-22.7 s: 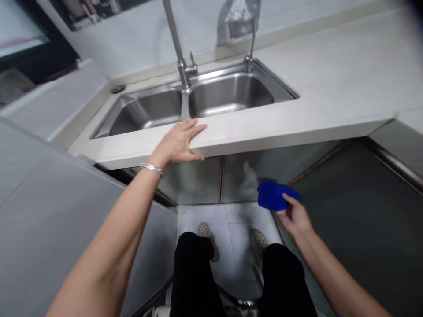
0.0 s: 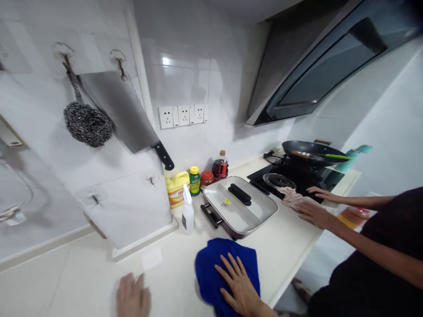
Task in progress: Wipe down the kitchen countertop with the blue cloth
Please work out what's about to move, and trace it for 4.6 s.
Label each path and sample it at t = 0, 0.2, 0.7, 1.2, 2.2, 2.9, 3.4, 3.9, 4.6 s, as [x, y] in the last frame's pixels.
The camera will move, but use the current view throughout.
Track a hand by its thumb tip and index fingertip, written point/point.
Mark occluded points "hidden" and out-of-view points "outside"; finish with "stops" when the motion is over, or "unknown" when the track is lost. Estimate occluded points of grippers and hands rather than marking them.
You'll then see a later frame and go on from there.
blue cloth: [226, 273] [238, 276] [238, 270] [238, 269] [236, 272] [243, 279] [210, 302] [200, 291] [187, 272]
right hand: [221, 291]/[216, 266] [233, 297]/[226, 270] [231, 292]/[224, 271] [232, 292]/[224, 270] [231, 282]/[227, 257] [247, 303]/[232, 271] [193, 316]/[194, 280] [191, 298]/[188, 271] [174, 281]/[178, 254]

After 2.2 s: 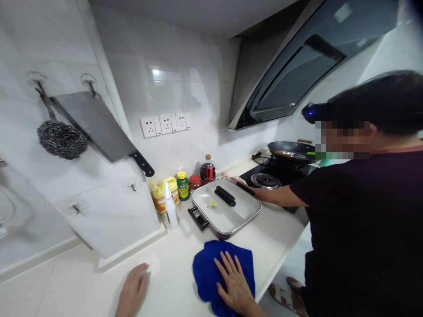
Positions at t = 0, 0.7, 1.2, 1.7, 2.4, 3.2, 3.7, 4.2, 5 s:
blue cloth: [223, 275] [231, 281] [198, 308] [188, 297] [176, 279] outside outside [212, 298] outside
right hand: [219, 285]/[214, 260] [234, 305]/[220, 274] outside/[183, 286] [179, 305]/[177, 277] [163, 289]/[167, 261] outside outside/[167, 311] [195, 303]/[205, 276] outside

